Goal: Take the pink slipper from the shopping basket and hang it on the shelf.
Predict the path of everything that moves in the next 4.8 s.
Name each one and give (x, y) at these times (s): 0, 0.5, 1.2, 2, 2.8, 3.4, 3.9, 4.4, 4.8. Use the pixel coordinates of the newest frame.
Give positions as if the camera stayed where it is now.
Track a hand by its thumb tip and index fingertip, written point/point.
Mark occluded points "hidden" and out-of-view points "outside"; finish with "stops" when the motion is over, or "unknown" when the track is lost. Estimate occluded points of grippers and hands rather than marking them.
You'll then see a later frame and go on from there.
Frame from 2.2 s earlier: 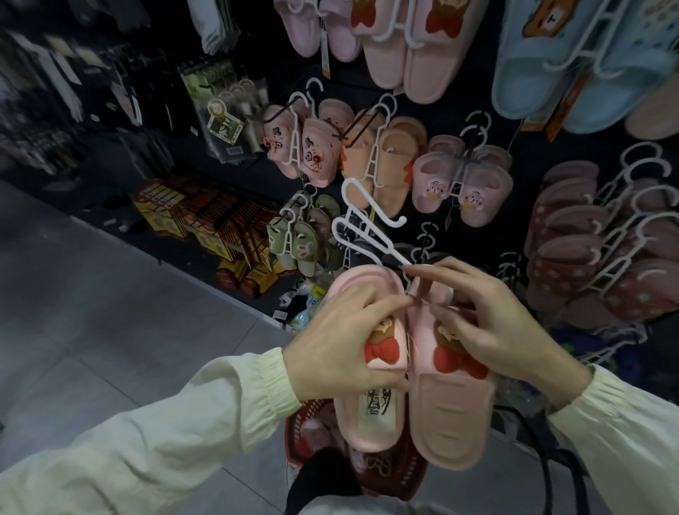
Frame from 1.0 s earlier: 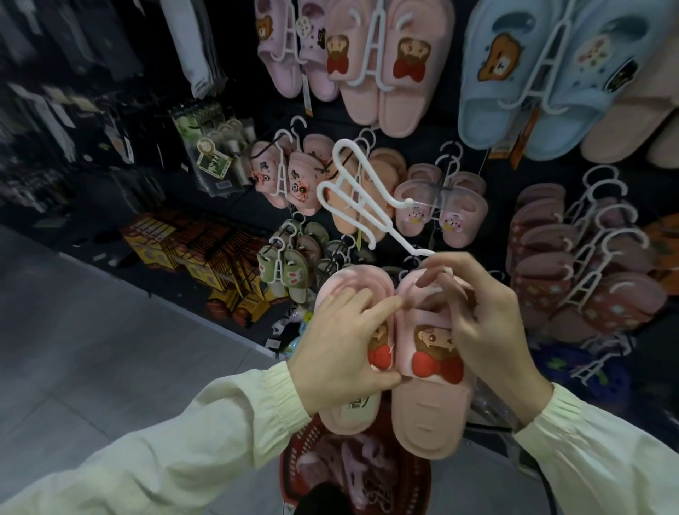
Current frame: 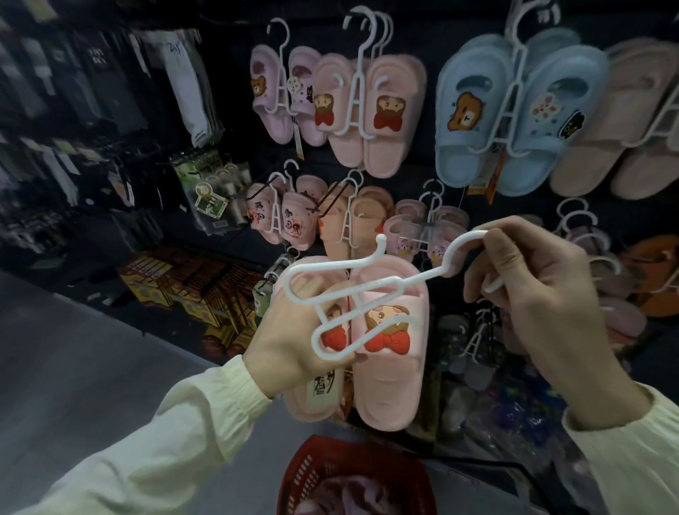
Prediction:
pink slipper with girl motif and tag: (319, 349) (310, 341) (311, 347) (326, 360) (349, 391) (362, 362) (330, 327) (293, 247) (289, 168)
pink slipper with girl motif: (396, 350) (386, 341) (384, 346) (408, 364) (433, 342) (440, 324) (414, 323) (365, 256) (350, 182)
white plastic hanger: (377, 289) (390, 279) (437, 329) (363, 416) (404, 375) (416, 359) (375, 313) (331, 229) (329, 159)
right hand: (485, 232)/(458, 252) (516, 230)/(464, 213) (487, 198)/(469, 229) (377, 308)/(370, 314) (423, 270)/(418, 289) (439, 250)/(426, 269) (412, 264)/(410, 260) (352, 234)/(349, 221) (331, 230)/(346, 157)

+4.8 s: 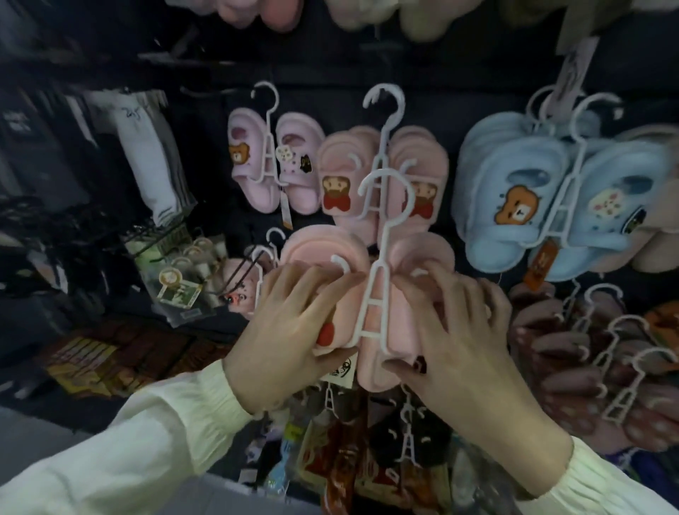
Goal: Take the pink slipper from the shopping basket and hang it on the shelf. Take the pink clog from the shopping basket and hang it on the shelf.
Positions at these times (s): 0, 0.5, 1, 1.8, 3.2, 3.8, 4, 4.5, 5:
pink slipper with girl motif and tag: (324, 292) (325, 201) (338, 200) (334, 192) hidden hidden hidden hidden hidden
pink slipper with girl motif: (408, 308) (418, 220) (422, 214) (422, 210) hidden hidden hidden hidden hidden
white plastic hanger: (378, 278) (373, 180) (381, 178) (377, 174) hidden hidden hidden hidden hidden
left hand: (357, 344)/(356, 273) (351, 246)/(349, 179) (358, 238)/(362, 178) (364, 238)/(359, 177) outside/(400, 456) outside outside outside outside
right hand: (387, 372)/(403, 278) (383, 260)/(396, 185) (387, 240)/(397, 181) (382, 267)/(397, 201) outside/(431, 469) outside outside outside outside

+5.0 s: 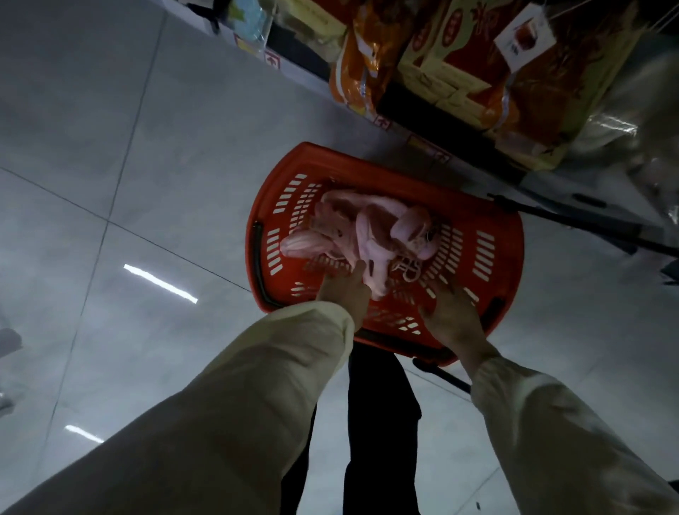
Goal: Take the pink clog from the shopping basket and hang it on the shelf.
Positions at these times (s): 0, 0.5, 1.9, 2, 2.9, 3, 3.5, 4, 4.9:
pink clog with bear charm: (373, 246) (371, 232) (343, 372) (342, 383) hidden hidden hidden hidden hidden
pink clog with rabbit and cat charms: (414, 231) (414, 231) (365, 259) (355, 271) outside hidden hidden hidden hidden
left hand: (355, 303)/(360, 288) (381, 257)/(379, 259) (339, 407)/(365, 401) (338, 435)/(365, 421) unknown
right hand: (417, 301)/(424, 280) (416, 268)/(411, 246) (406, 310)/(406, 276) (401, 311)/(399, 272) outside/(521, 448) unknown

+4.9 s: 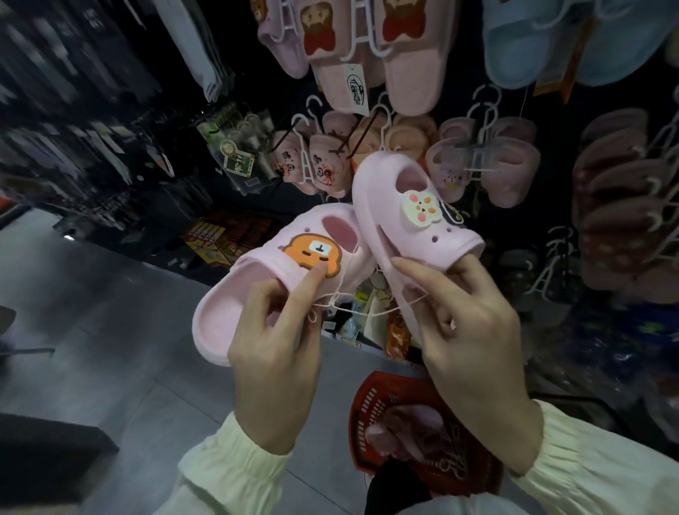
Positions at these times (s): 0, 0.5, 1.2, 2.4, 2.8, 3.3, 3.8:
pink clog with bear charm: (284, 278) (333, 268) (357, 278) (334, 349) (306, 326) (313, 335) (311, 332)
pink clog with rabbit and cat charms: (416, 234) (448, 232) (467, 223) (403, 269) (395, 292) (387, 311) (372, 311)
left hand: (304, 305)/(306, 264) (376, 348)/(350, 260) (414, 403)/(425, 297) (391, 365)/(354, 227) (370, 352)/(349, 244) (366, 355)/(356, 276) (363, 348)/(347, 284)
right hand: (415, 290)/(403, 260) (411, 307)/(416, 240) (404, 327)/(424, 247) (367, 350)/(374, 295) (366, 373)/(361, 315) (366, 390)/(362, 341) (380, 373)/(376, 321)

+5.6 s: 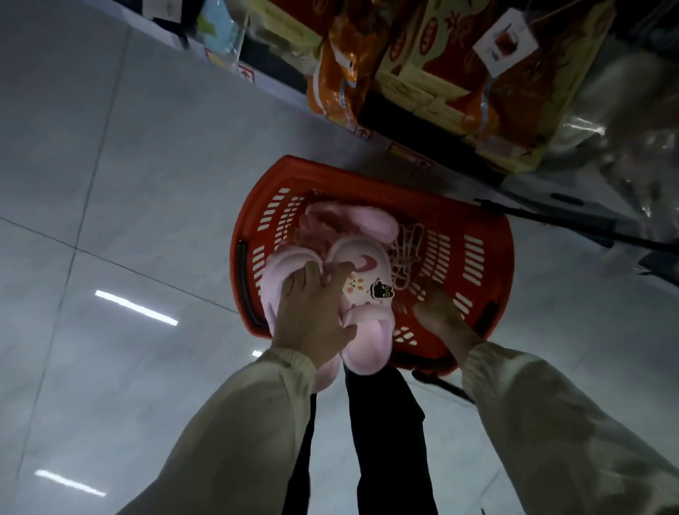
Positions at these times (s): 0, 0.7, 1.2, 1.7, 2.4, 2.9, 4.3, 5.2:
pink clog with bear charm: (297, 313) (308, 264) (269, 285) (61, 350) hidden hidden hidden hidden
pink clog with rabbit and cat charms: (363, 303) (365, 257) (341, 277) (225, 317) hidden hidden hidden hidden
white plastic hanger: hidden hidden (394, 275) (384, 319) hidden hidden hidden hidden
left hand: (353, 326)/(346, 268) (360, 270)/(351, 237) (327, 310)/(319, 248) (205, 359)/(176, 221) unknown

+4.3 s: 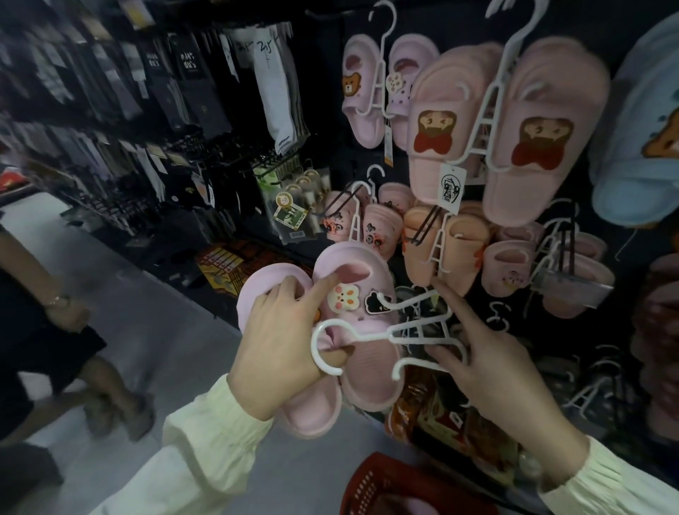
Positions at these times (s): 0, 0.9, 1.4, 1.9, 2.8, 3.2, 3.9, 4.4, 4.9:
pink clog with bear charm: (289, 348) hidden hidden (338, 356) (349, 358) (344, 356) (361, 387) (343, 388) (341, 415)
pink clog with rabbit and cat charms: (361, 324) (405, 349) (423, 369) (458, 374) (465, 389) (456, 393) (467, 381) (465, 378) (458, 335)
white plastic hanger: (398, 333) (361, 330) (351, 331) (395, 326) (398, 333) (393, 323) (394, 322) (391, 332) (394, 392)
right hand: (422, 348)/(431, 275) (355, 409)/(376, 344) (364, 390)/(409, 350) (400, 384)/(449, 360) (401, 377)/(455, 362) (395, 368)/(445, 355) (466, 327)/(451, 341) (480, 307)/(462, 335) (470, 259)/(458, 289)

